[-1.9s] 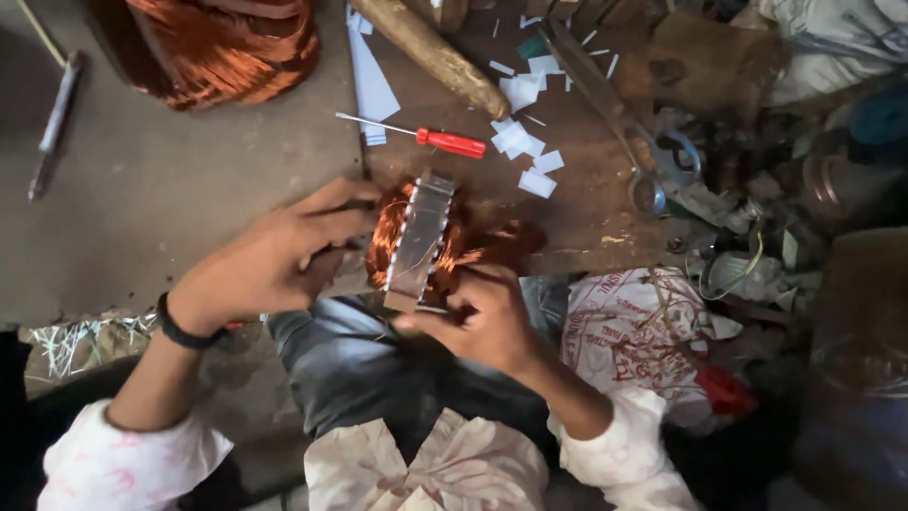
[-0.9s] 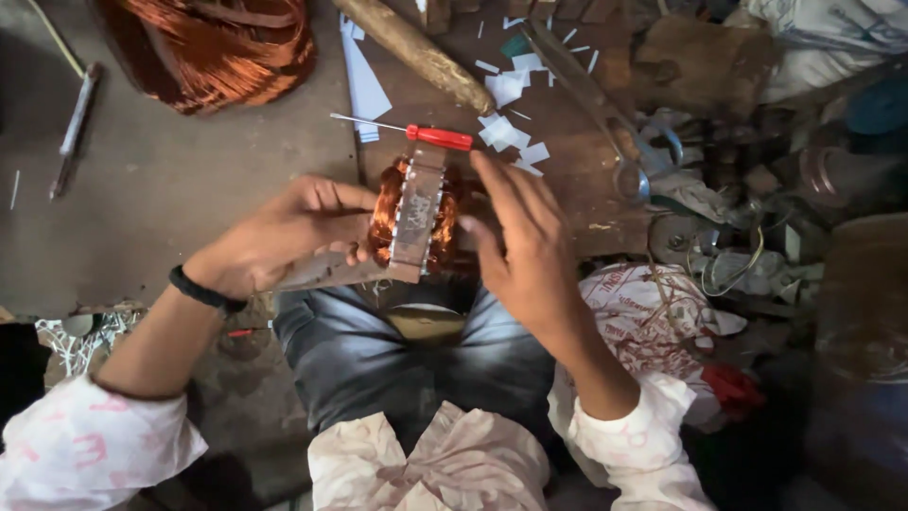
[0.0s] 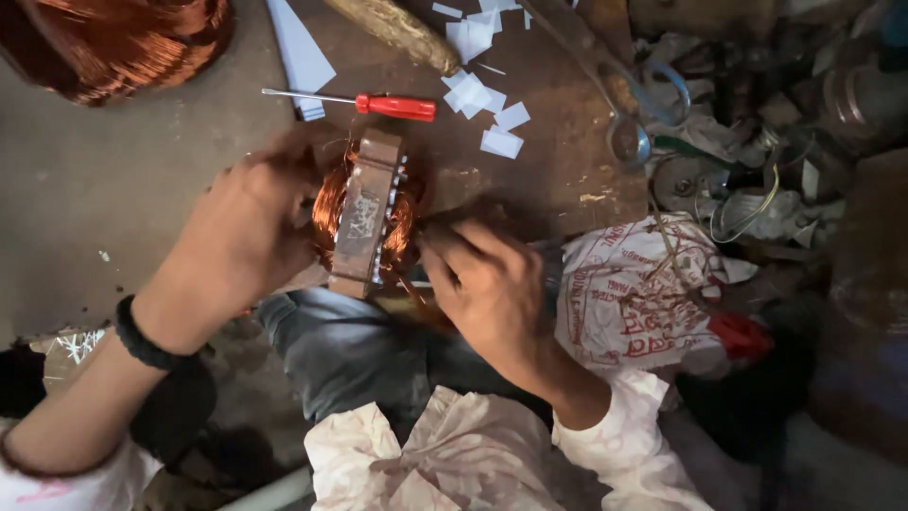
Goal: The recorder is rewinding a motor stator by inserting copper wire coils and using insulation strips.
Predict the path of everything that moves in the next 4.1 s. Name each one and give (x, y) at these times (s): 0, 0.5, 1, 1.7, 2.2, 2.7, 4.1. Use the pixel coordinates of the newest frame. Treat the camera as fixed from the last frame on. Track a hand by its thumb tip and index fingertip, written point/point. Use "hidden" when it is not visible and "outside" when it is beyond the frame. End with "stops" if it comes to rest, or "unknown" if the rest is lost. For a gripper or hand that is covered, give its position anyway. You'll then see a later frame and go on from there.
motor stator with copper windings: (366, 213) (371, 217) (375, 221) (379, 221) (381, 227) (376, 226) (382, 219)
loose copper wire coil loop: (426, 295) (435, 307) (436, 307) (439, 313) (447, 320) (442, 317) (463, 309)
left hand: (312, 240)/(331, 198) (321, 249)/(346, 209) (343, 260)/(342, 190) (328, 245)/(328, 215) (337, 253)/(334, 227) (330, 247)/(329, 220) (320, 237)/(316, 206)
right hand: (429, 247)/(427, 231) (432, 247)/(430, 232) (428, 244)/(424, 228) (436, 242)/(433, 234) (437, 244)/(433, 237) (434, 248)/(433, 235) (439, 236)/(451, 219)

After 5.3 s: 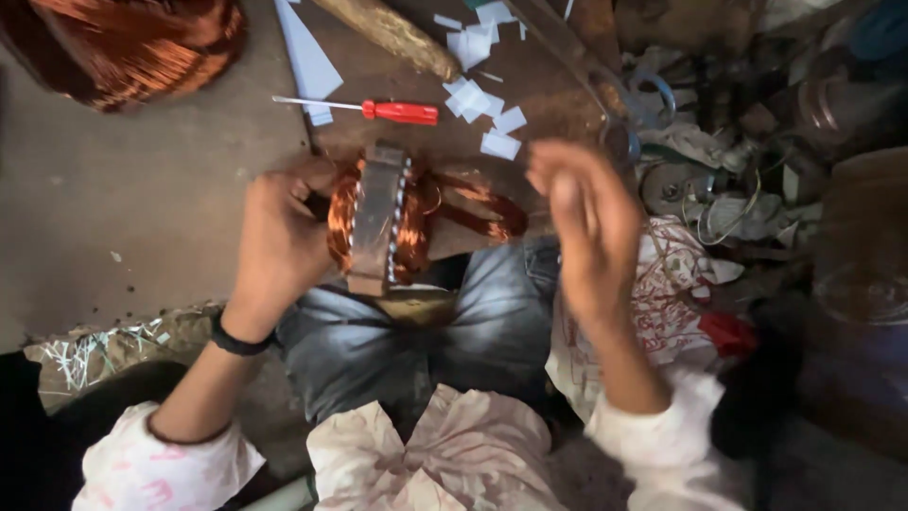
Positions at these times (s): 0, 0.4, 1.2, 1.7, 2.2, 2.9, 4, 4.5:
motor stator with copper windings: (377, 217) (382, 213) (388, 225) (379, 215) (380, 220) (382, 230) (395, 235) (391, 242)
loose copper wire coil loop: (477, 207) (475, 187) (488, 193) (490, 189) (452, 220) (438, 219) (449, 224) (452, 224)
left hand: (369, 205)/(343, 190) (368, 200)/(357, 183) (364, 220)/(365, 199) (367, 205)/(350, 199) (373, 209)/(346, 191) (366, 255)/(360, 250) (346, 229)/(354, 215) (354, 242)/(376, 216)
right hand: (547, 190)/(531, 173) (495, 150)/(502, 188) (454, 267)/(439, 243) (521, 206)/(512, 163) (460, 250)/(447, 240) (456, 272)/(459, 260) (456, 253)/(452, 233) (449, 252)/(452, 233)

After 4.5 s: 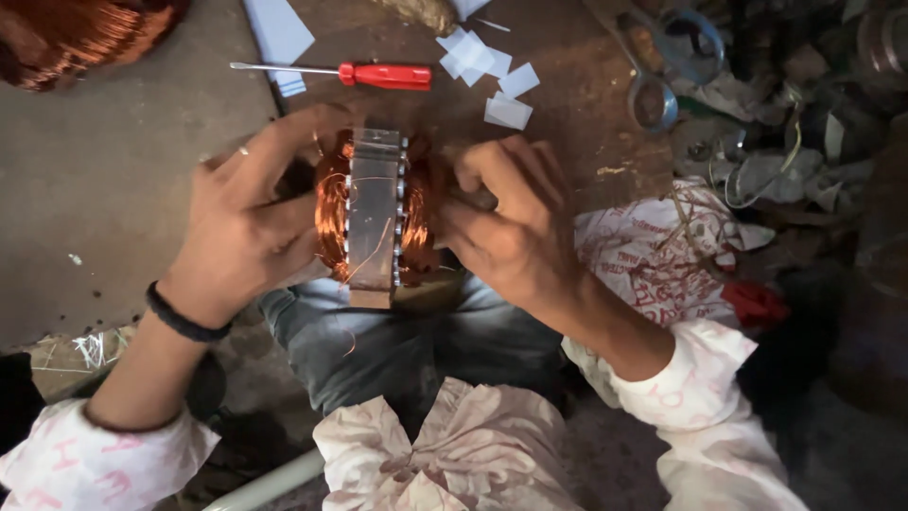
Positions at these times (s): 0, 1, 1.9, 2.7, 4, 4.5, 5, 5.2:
motor stator with copper windings: (373, 214) (362, 223) (362, 225) (384, 224) (364, 202) (356, 195) stops
loose copper wire coil loop: (441, 192) (433, 198) (437, 202) (450, 214) hidden hidden hidden hidden
small white insulation strip: (508, 112) (508, 112) (508, 112) (508, 112) (514, 214) (522, 213) hidden hidden
left hand: (332, 215)/(353, 185) (311, 228)/(328, 203) (322, 231)/(328, 207) (318, 235)/(328, 207) (334, 248)/(325, 198) (367, 275)/(340, 191) (369, 269)/(351, 186) (370, 279)/(345, 186)
right hand: (441, 223)/(442, 202) (433, 220)/(446, 217) (438, 228)/(433, 210) (459, 238)/(453, 232) (533, 221)/(522, 207) (538, 214)/(524, 196) (437, 222)/(421, 198) (432, 223)/(420, 204)

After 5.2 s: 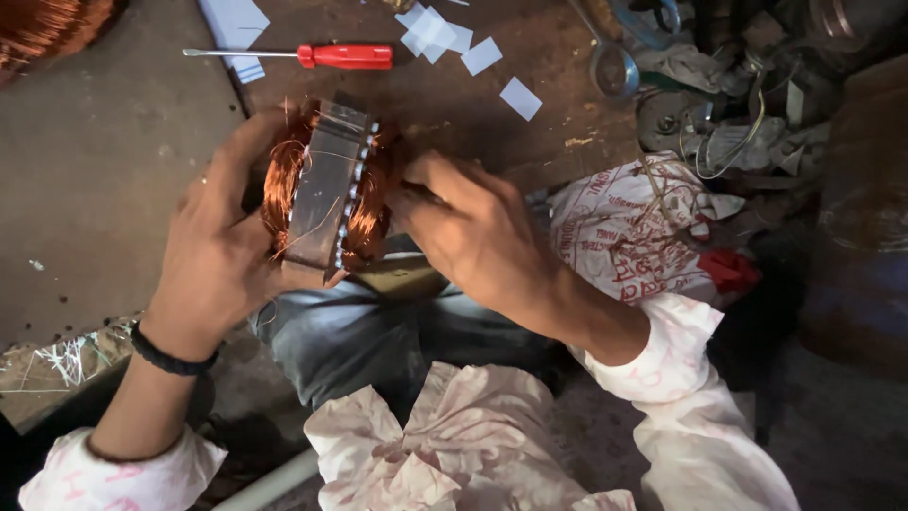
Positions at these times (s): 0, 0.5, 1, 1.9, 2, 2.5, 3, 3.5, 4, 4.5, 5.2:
motor stator with copper windings: (326, 189) (343, 197) (340, 201) (343, 178) (349, 177) (342, 173) (348, 172) (344, 169) (345, 169) (344, 179) (359, 167)
left hand: (347, 276)/(313, 181) (330, 277)/(315, 202) (374, 303)/(277, 171) (386, 138)/(279, 46) (415, 129)/(310, 7) (419, 163)/(323, 74) (421, 160)/(347, 76) (424, 158)/(352, 83) (416, 164)/(354, 99) (403, 169)/(361, 102) (426, 163)/(331, 140)
right hand: (407, 214)/(393, 196) (413, 216)/(407, 201) (408, 218)/(411, 213) (417, 282)/(407, 249) (419, 291)/(407, 244) (407, 299)/(372, 224) (350, 245)/(353, 228) (376, 309)/(362, 234) (367, 333)/(360, 250) (367, 240)/(359, 247) (380, 223)/(378, 219)

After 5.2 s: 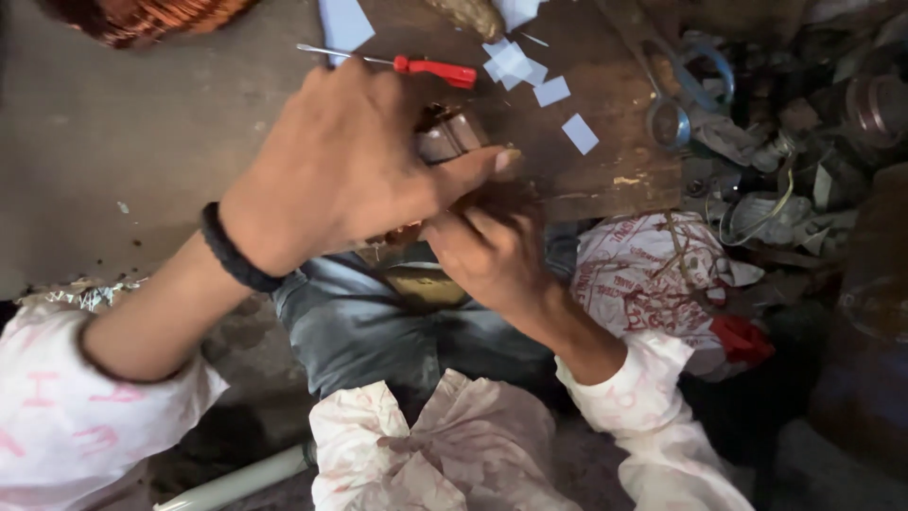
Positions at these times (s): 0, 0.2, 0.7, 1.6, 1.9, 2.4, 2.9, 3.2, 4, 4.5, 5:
motor stator with copper windings: (428, 163) (431, 161) (394, 177) (412, 177) (417, 189) (406, 190) (430, 182) (422, 186) (407, 185) stops
left hand: (495, 166)/(412, 135) (504, 170)/(397, 151) (358, 288)/(238, 213) (398, 262)/(355, 209) (379, 250)/(351, 212) (360, 254)/(340, 211) (374, 188)/(395, 159) (370, 200)/(392, 170) (389, 184)/(399, 169) (431, 217)/(452, 167) (401, 227)/(426, 185)
right hand: (430, 220)/(430, 215) (449, 222)/(455, 228) (525, 216)/(534, 165) (491, 208)/(470, 193) (492, 218)/(481, 201) (503, 217)/(482, 204) (483, 204)/(477, 180) (484, 206)/(483, 182) (495, 220)/(484, 206) (495, 232)/(468, 214) (484, 228)/(472, 217)

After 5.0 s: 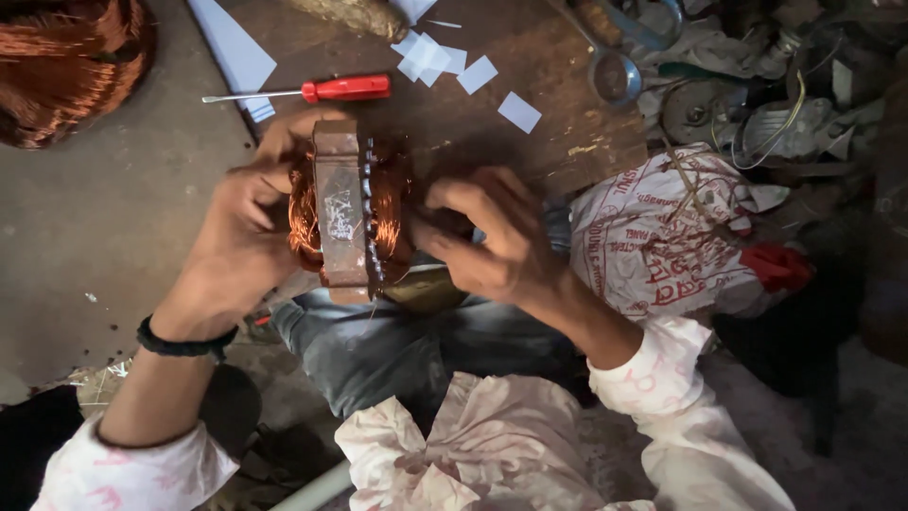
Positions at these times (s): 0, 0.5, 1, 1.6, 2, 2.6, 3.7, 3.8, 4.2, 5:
motor stator with copper windings: (345, 212) (348, 216) (351, 222) (345, 220) (344, 224) (328, 230) (338, 229) stops
left hand: (345, 251)/(351, 206) (340, 244)/(346, 194) (341, 233)/(346, 188) (327, 214)/(321, 205) (343, 240)/(339, 192) (308, 252)/(304, 206) (290, 262)/(300, 222) (287, 268)/(295, 232) (285, 250)/(279, 197) (296, 240)/(289, 213)
right hand: (439, 228)/(419, 222) (428, 214)/(413, 200) (421, 218)/(418, 205) (418, 211)/(416, 210) (413, 210)/(411, 202) (417, 218)/(404, 211) (432, 224)/(419, 222) (440, 228)/(421, 224) (406, 225)/(405, 209) (410, 224)/(392, 212)

